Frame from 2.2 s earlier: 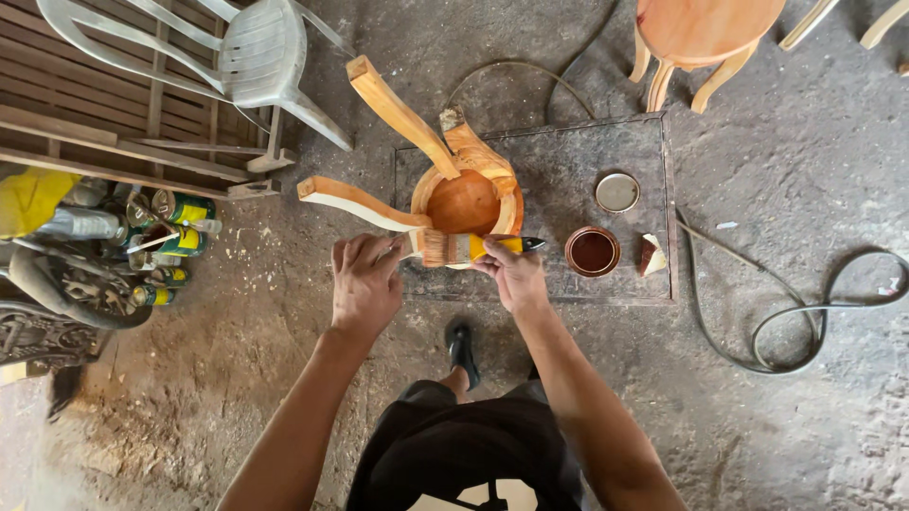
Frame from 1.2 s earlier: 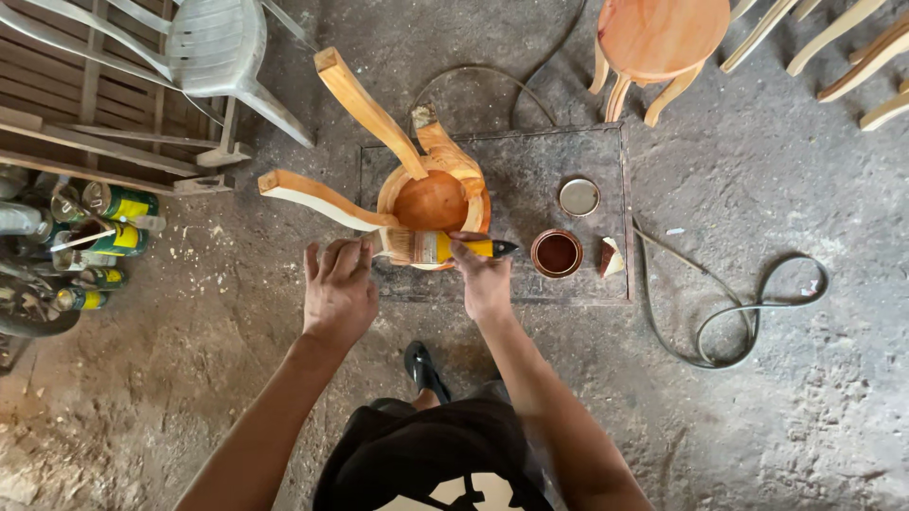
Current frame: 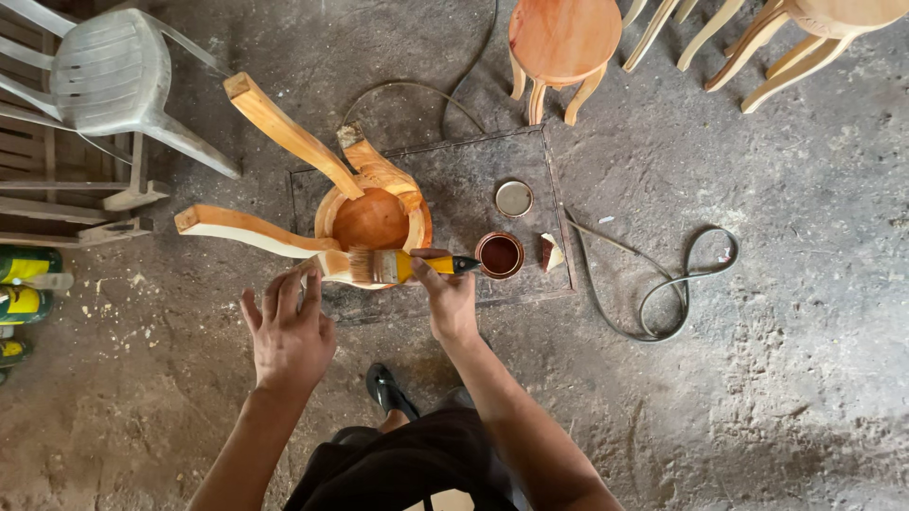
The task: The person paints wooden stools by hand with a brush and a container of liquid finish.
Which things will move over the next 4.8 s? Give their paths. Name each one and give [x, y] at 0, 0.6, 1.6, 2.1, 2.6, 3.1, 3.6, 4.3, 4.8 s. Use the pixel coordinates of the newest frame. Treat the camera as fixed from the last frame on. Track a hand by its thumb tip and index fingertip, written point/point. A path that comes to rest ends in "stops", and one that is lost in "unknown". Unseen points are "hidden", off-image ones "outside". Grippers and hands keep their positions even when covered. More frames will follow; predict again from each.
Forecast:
partly stained wooden stool with curved legs: [344, 210] [340, 215] [343, 211] [347, 210] [351, 210] [351, 201] [332, 212] [353, 176] [353, 180]
paintbrush with yellow and black handle: [409, 265] [393, 260] [406, 255] [407, 256] [420, 264] [408, 259] [517, 306] [468, 397] [459, 360]
left hand: [321, 316]/[310, 271] [319, 328]/[312, 279] [308, 329]/[308, 285] [305, 327]/[308, 286] [309, 328]/[310, 286] [326, 315]/[322, 277] [356, 302]/[342, 264] [409, 233]/[394, 205] [406, 217]/[386, 187]
right hand: [415, 264]/[413, 256] [408, 258]/[407, 249] [417, 255]/[420, 246] [411, 256]/[411, 251] [417, 263]/[417, 258] [417, 260]/[416, 253] [523, 308]/[524, 299] [475, 405]/[484, 392] [463, 367]/[472, 356]

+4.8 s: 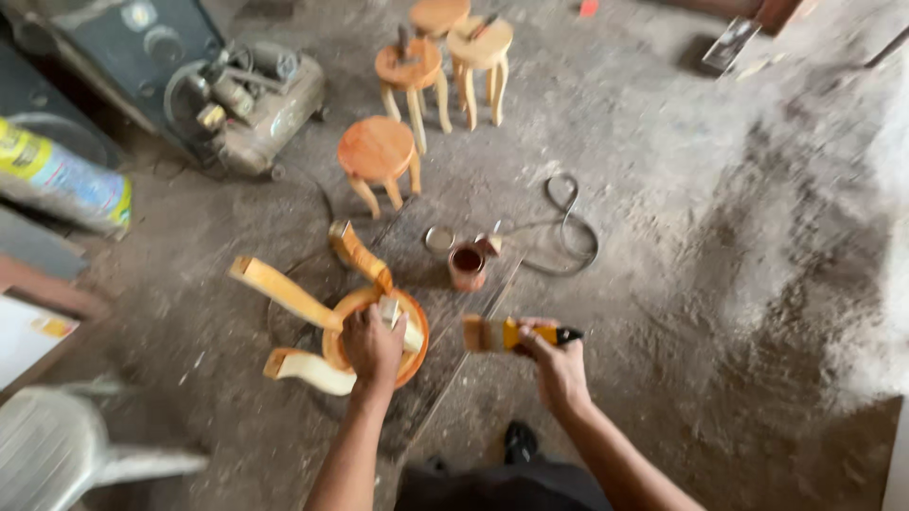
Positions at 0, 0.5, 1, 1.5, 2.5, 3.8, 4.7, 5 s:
partly stained wooden stool with curved legs: [355, 324] [347, 332] [355, 341] [363, 321] [359, 334] [354, 322] [357, 348] [368, 351]
paintbrush with yellow and black handle: [518, 335] [541, 398] [520, 375] [504, 339] [440, 321] [388, 308] [407, 299] [434, 309]
left hand: [405, 313]/[378, 309] [406, 329]/[384, 336] [385, 295]/[368, 298] [363, 274]/[346, 273] [321, 260]/[314, 262] [311, 298]/[284, 293] [324, 397]/[284, 420] [338, 388]/[285, 424]
right hand: [524, 333]/[522, 327] [549, 394]/[547, 385] [525, 371]/[527, 361] [505, 335]/[506, 327] [434, 314]/[435, 309] [358, 304]/[376, 307] [386, 308]/[404, 314] [399, 302]/[417, 307]

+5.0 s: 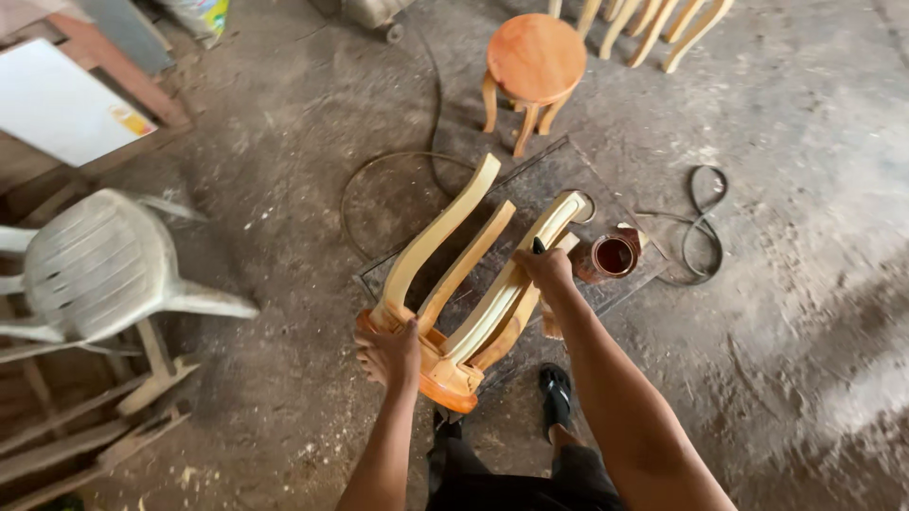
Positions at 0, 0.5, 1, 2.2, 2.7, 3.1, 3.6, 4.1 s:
partly stained wooden stool with curved legs: [457, 291] [462, 288] [468, 296] [467, 295] [457, 305] [451, 306] [439, 314] [428, 324]
paintbrush with yellow and black handle: [544, 277] [655, 246] [641, 256] [541, 326] [491, 388] [466, 407] [444, 416] [459, 303]
left hand: [415, 317]/[352, 329] [388, 318]/[344, 340] [382, 321]/[341, 345] [377, 321]/[349, 341] [374, 327]/[346, 343] [370, 330]/[346, 341] [366, 334]/[343, 342] [362, 338]/[334, 345]
right hand: [510, 252]/[524, 262] [647, 247]/[648, 244] [638, 248]/[643, 244] [549, 330]/[544, 331] [492, 410]/[486, 404] [482, 418]/[469, 420] [470, 432]/[450, 426] [444, 310]/[457, 306]

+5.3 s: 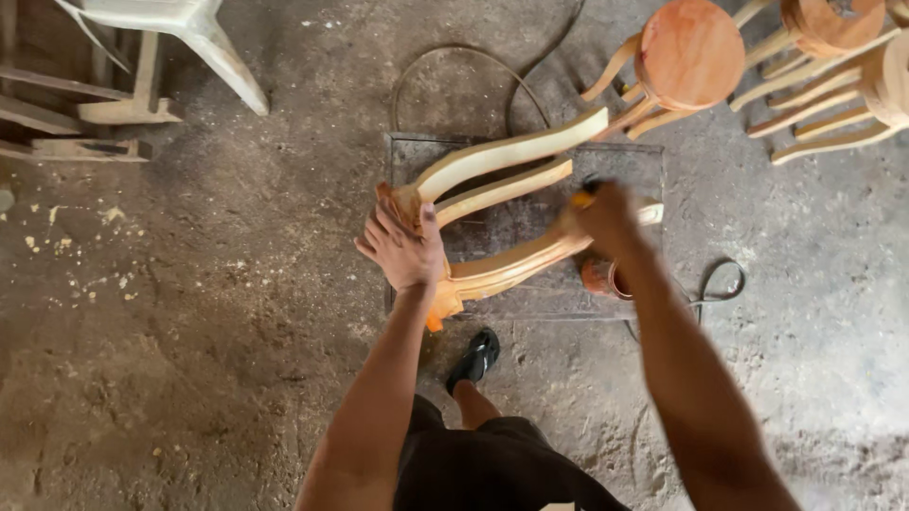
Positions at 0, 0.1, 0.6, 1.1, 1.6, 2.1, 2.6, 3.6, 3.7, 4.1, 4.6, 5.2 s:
partly stained wooden stool with curved legs: [490, 220] [490, 223] [490, 232] [514, 231] [518, 225] [514, 225] [509, 224] [507, 227] [511, 223] [517, 225] [510, 222] [498, 225]
paintbrush with yellow and black handle: [579, 203] [648, 184] [685, 303] [672, 302] [714, 268] [671, 236] [675, 226] [689, 301] [669, 293] [691, 317] [651, 205] [580, 156]
left hand: [427, 208]/[380, 203] [426, 210]/[380, 205] [425, 210]/[379, 202] [444, 212]/[394, 207] [451, 205]/[402, 203] [450, 204]/[396, 201] [442, 211]/[395, 200] [435, 211]/[389, 205] [441, 214]/[394, 200] [443, 208]/[396, 204] [428, 208]/[383, 205] [426, 212]/[377, 208]
right hand: [575, 218]/[582, 214] [636, 187]/[643, 186] [689, 296]/[693, 296] [672, 298]/[673, 299] [718, 279]/[725, 273] [679, 235]/[686, 229] [671, 213]/[672, 210] [688, 293]/[692, 292] [668, 285]/[669, 284] [697, 320]/[700, 321] [657, 224]/[668, 209] [582, 157]/[579, 149]

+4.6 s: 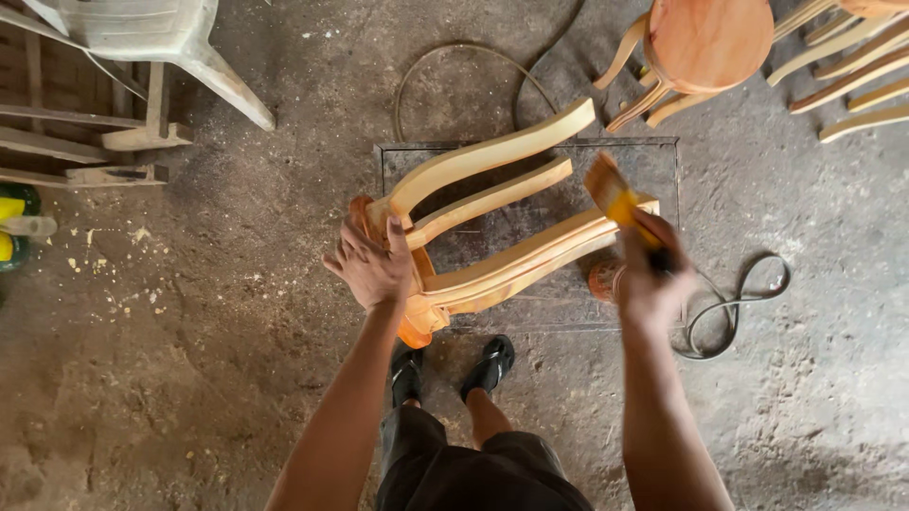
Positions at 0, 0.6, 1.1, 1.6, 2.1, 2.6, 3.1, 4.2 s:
partly stained wooden stool with curved legs: [480, 227] [465, 231] [466, 238] [462, 233] stops
paintbrush with yellow and black handle: [625, 210] [556, 156] [444, 195] [467, 185] [553, 148] [565, 145] [556, 151] [610, 288]
right hand: [631, 231]/[642, 215] [557, 157]/[554, 149] [443, 204]/[440, 197] [478, 183]/[473, 174] [561, 138]/[555, 131] [562, 148]/[562, 150] [568, 143]/[567, 142] [607, 298]/[615, 287]

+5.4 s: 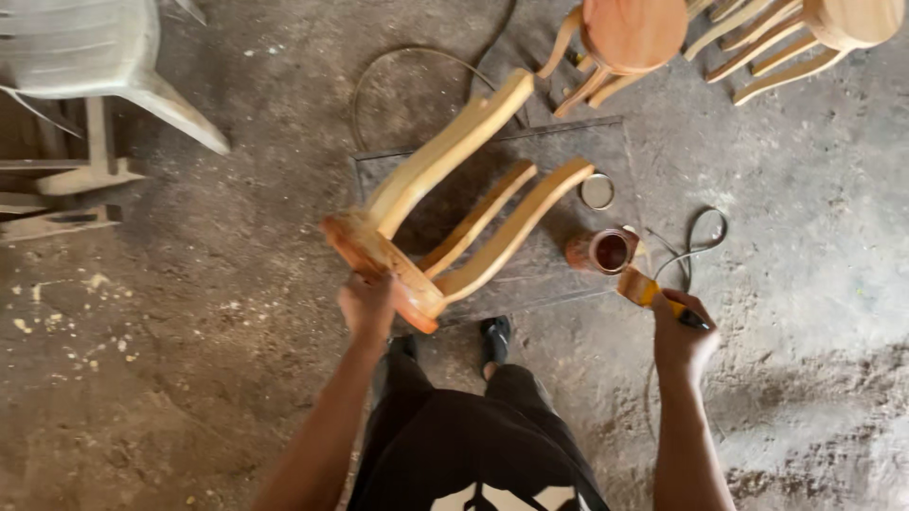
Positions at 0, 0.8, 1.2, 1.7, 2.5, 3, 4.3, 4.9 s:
partly stained wooden stool with curved legs: [447, 213] [456, 240] [452, 263] [454, 266] [460, 268] [456, 262] [465, 261] [465, 266]
paintbrush with yellow and black handle: [659, 299] [674, 275] [608, 264] [499, 256] [418, 337] [530, 210] [622, 142] [612, 164]
left hand: [391, 272]/[377, 278] [410, 329]/[398, 333] [425, 350]/[403, 338] [440, 341]/[400, 332] [443, 339]/[403, 330] [431, 334]/[423, 338] [424, 336]/[416, 341] [425, 335]/[413, 337]
right hand: [659, 298]/[664, 294] [688, 278]/[689, 276] [619, 269]/[621, 255] [473, 265]/[480, 256] [447, 326]/[405, 330] [527, 216]/[519, 206] [602, 136]/[608, 131] [605, 155]/[606, 152]

